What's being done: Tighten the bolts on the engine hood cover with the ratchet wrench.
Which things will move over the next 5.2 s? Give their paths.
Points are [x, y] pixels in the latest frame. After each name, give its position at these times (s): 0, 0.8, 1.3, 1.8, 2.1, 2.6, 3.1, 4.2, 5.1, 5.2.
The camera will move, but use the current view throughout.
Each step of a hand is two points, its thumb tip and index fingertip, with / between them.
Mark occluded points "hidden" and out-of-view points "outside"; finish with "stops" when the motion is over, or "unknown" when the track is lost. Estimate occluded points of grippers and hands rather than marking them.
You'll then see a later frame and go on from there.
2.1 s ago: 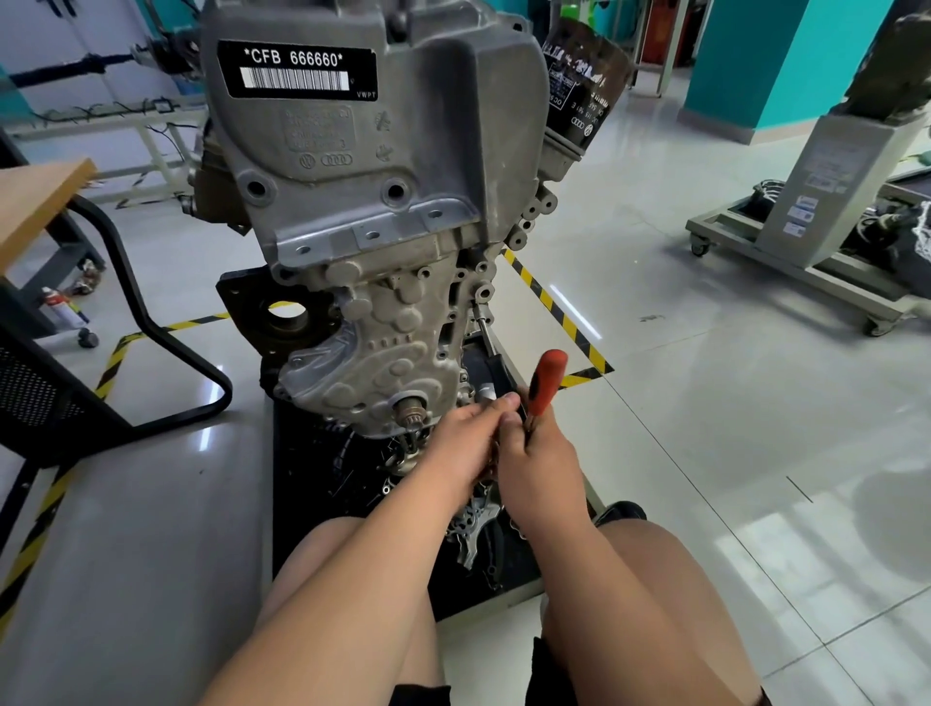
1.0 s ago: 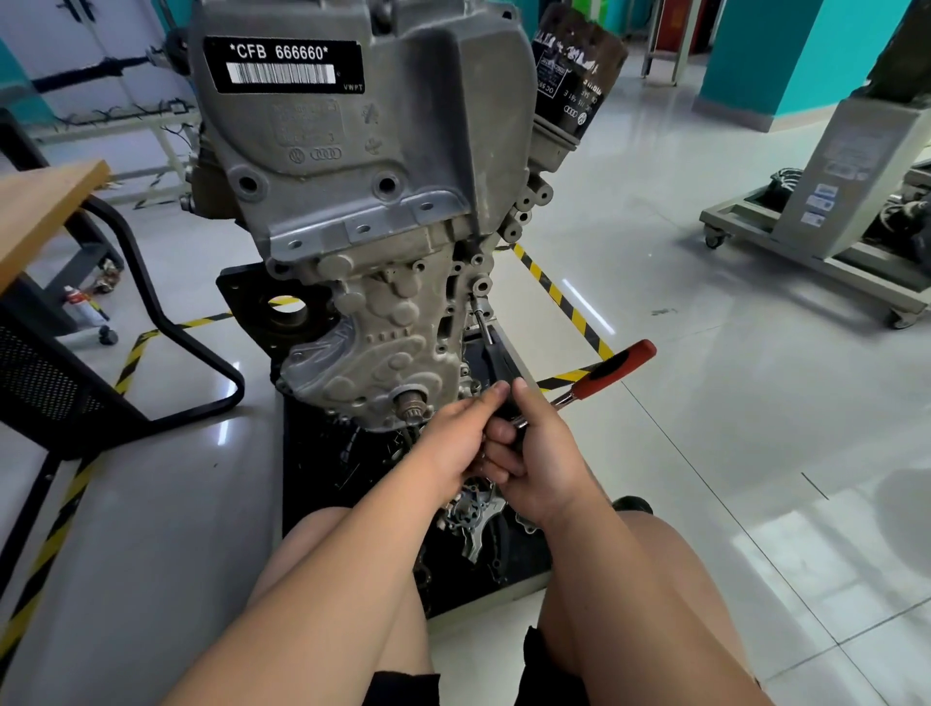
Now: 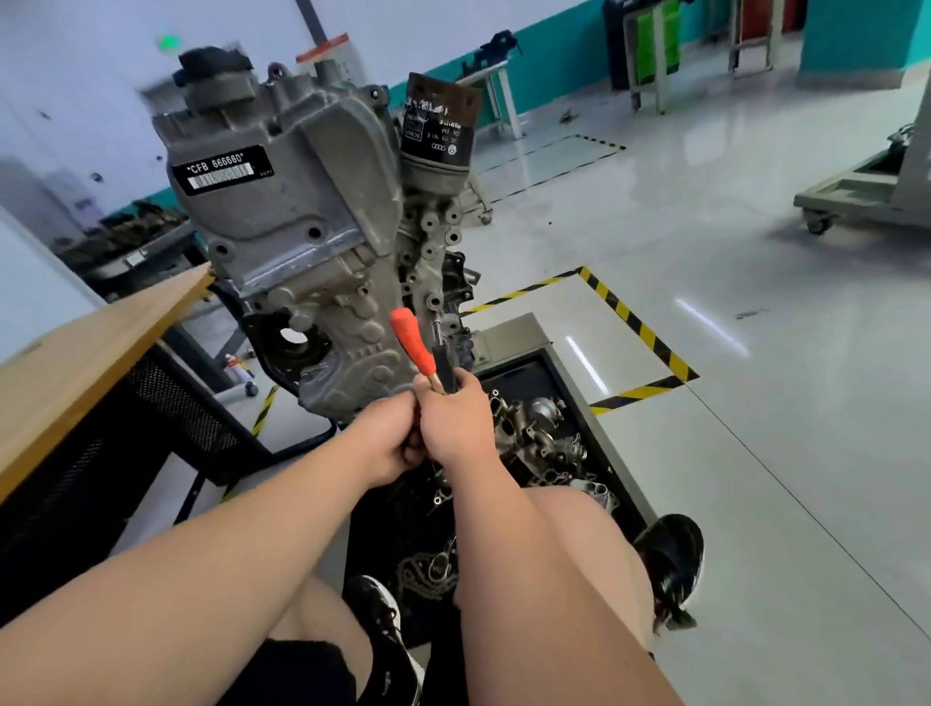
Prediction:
red-handled ratchet wrench with black extension: [439, 380] [431, 375] [437, 374] [430, 432] [421, 457] [411, 485] [356, 490] [301, 482] [321, 495] [318, 494]
small silver bolt: hidden hidden hidden hidden hidden hidden hidden [300, 510] [286, 493] [284, 491]
left hand: [432, 397]/[432, 406] [440, 370]/[445, 393] [442, 371]/[444, 396] [424, 456]/[430, 456] [409, 474]/[415, 488] [307, 517]/[308, 516] [287, 512]/[290, 506] [301, 512]/[297, 498] [292, 499]/[288, 485] [289, 497]/[287, 481]
right hand: [416, 376]/[445, 368] [423, 363]/[439, 379] [412, 371]/[423, 376] [415, 444]/[423, 464] [409, 481]/[411, 504] [393, 509]/[398, 514] [343, 523]/[344, 530] [300, 496]/[293, 495] [318, 509]/[319, 507] [315, 508]/[314, 504]

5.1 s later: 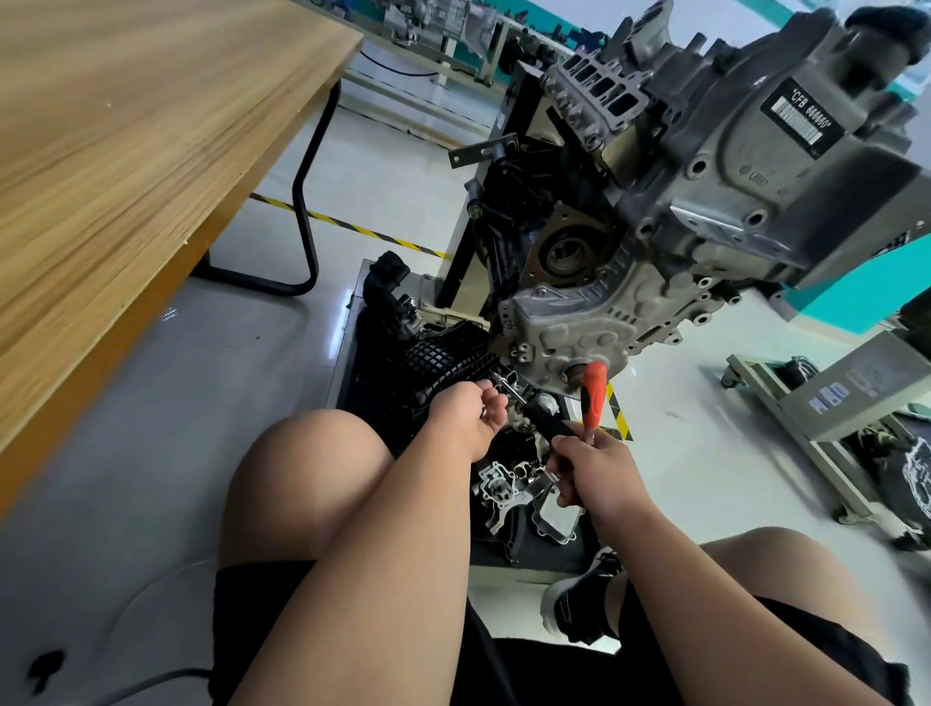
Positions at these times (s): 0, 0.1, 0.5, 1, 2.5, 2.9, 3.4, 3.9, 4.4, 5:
red-handled ratchet wrench with black extension: [567, 431] [570, 430] [585, 430] [595, 442] [586, 448] [540, 449] [538, 449] [547, 432] [542, 450] [537, 454]
small silver bolt: [496, 399] [495, 396] [493, 385] hidden [521, 386] hidden hidden hidden hidden hidden
left hand: [475, 401]/[492, 389] [475, 398]/[490, 385] [472, 368]/[515, 367] [499, 390]/[504, 385] [518, 368]/[528, 379] [510, 375]/[519, 375] [515, 374]/[517, 373] [512, 381]/[523, 381] [533, 409]/[534, 432] [542, 408]/[532, 431]
right hand: [553, 441]/[555, 439] [555, 439]/[556, 435] [567, 438]/[569, 433] [583, 446]/[580, 429] [580, 459]/[577, 450] [526, 457]/[525, 448] [526, 456]/[530, 469] [537, 441]/[546, 442] [551, 433]/[532, 436] [528, 449]/[543, 432]

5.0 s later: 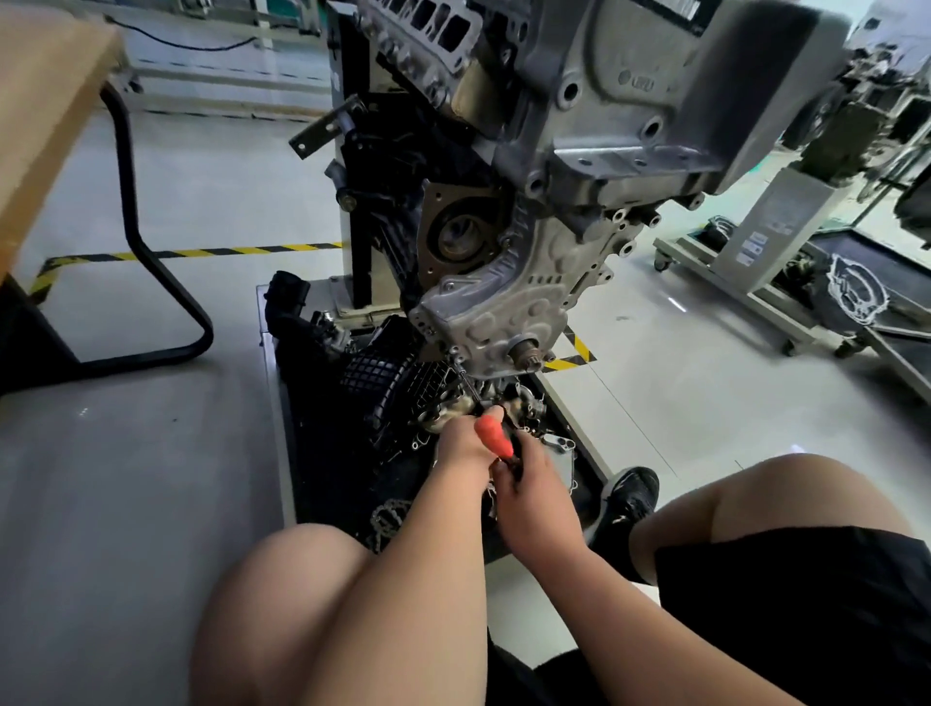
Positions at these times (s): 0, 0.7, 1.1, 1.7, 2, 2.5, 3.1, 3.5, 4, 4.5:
red-handled ratchet wrench with black extension: [511, 459] [509, 448] [517, 447] [515, 438] [514, 454] [514, 457] [516, 464] [503, 468] [514, 455] [517, 459]
left hand: [498, 406]/[497, 431] [491, 403]/[489, 425] [492, 401]/[488, 429] [482, 401]/[485, 430] [484, 405]/[485, 428] [491, 422]/[502, 451] [492, 427]/[491, 462] [491, 432]/[479, 460] [497, 428]/[500, 460] [502, 423]/[502, 452]
right hand: [499, 463]/[508, 434] [521, 441]/[498, 452] [529, 433]/[519, 459] [497, 434]/[500, 444] [513, 438]/[504, 458] [513, 444]/[494, 447] [517, 450]/[504, 463] [510, 453]/[490, 462] [511, 463]/[511, 433] [521, 451]/[513, 471]

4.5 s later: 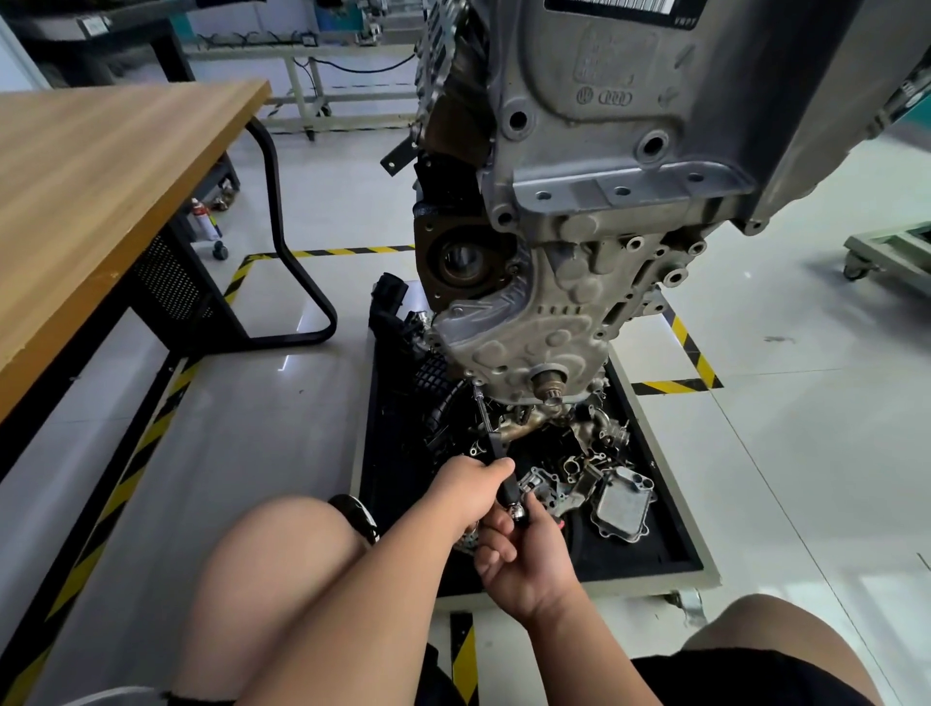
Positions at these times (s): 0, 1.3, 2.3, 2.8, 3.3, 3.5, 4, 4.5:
right hand: [522, 488]/[494, 509] [511, 491]/[488, 507] [490, 501]/[520, 444] [523, 486]/[501, 515] [514, 490]/[490, 507] [516, 485]/[483, 500] [485, 500]/[527, 447] [507, 489]/[492, 508]

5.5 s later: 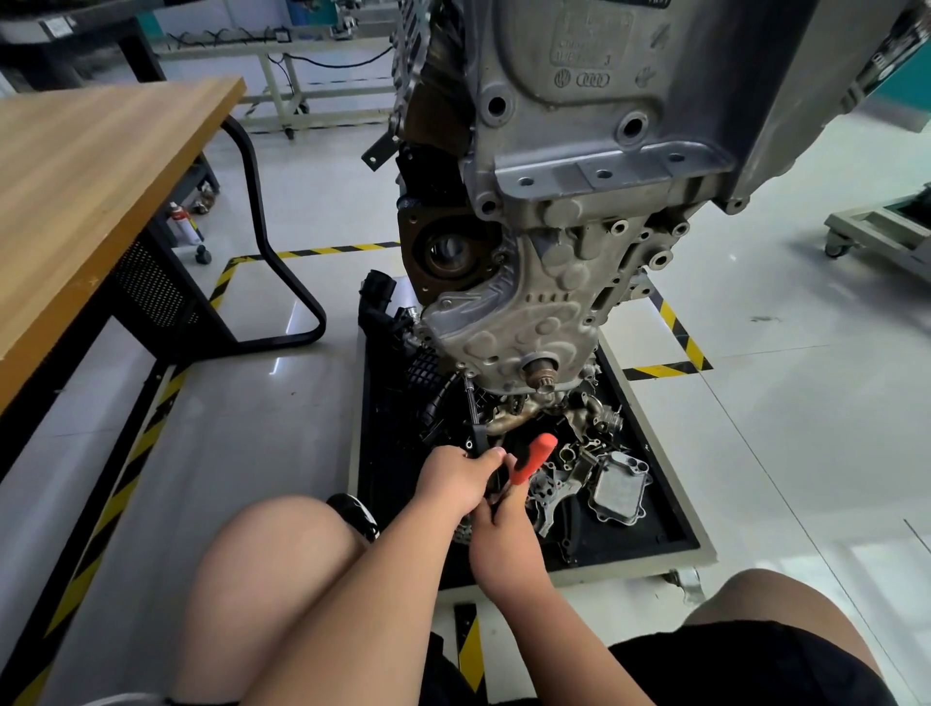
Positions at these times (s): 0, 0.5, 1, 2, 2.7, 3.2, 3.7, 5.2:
right hand: [477, 496]/[495, 447] [504, 482]/[484, 501] [506, 481]/[479, 492] [506, 480]/[479, 498] [504, 478]/[475, 482] [476, 495]/[495, 451] [511, 486]/[489, 494] [481, 485]/[485, 467]

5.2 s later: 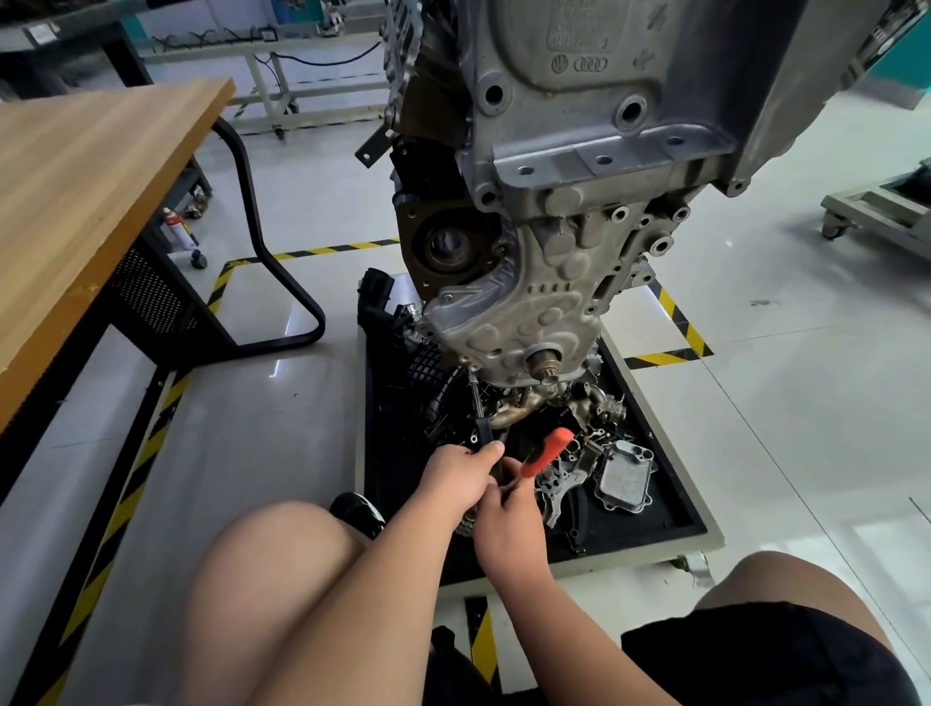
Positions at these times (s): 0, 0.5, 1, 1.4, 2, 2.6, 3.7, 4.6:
red-handled ratchet wrench with black extension: [503, 477] [501, 480] [495, 478] [492, 469] [495, 472] [496, 471] [499, 466] [548, 402]
left hand: [498, 439]/[490, 471] [487, 442]/[478, 470] [494, 434]/[483, 462] [502, 434]/[488, 463] [497, 442]/[485, 475] [486, 440]/[485, 468] [458, 435]/[469, 454] [507, 398]/[524, 392]
right hand: [489, 478]/[492, 459] [502, 467]/[483, 475] [498, 457]/[470, 466] [476, 486]/[497, 444] [465, 476]/[470, 459] [465, 479]/[478, 487] [465, 474]/[472, 482] [549, 420]/[544, 388]

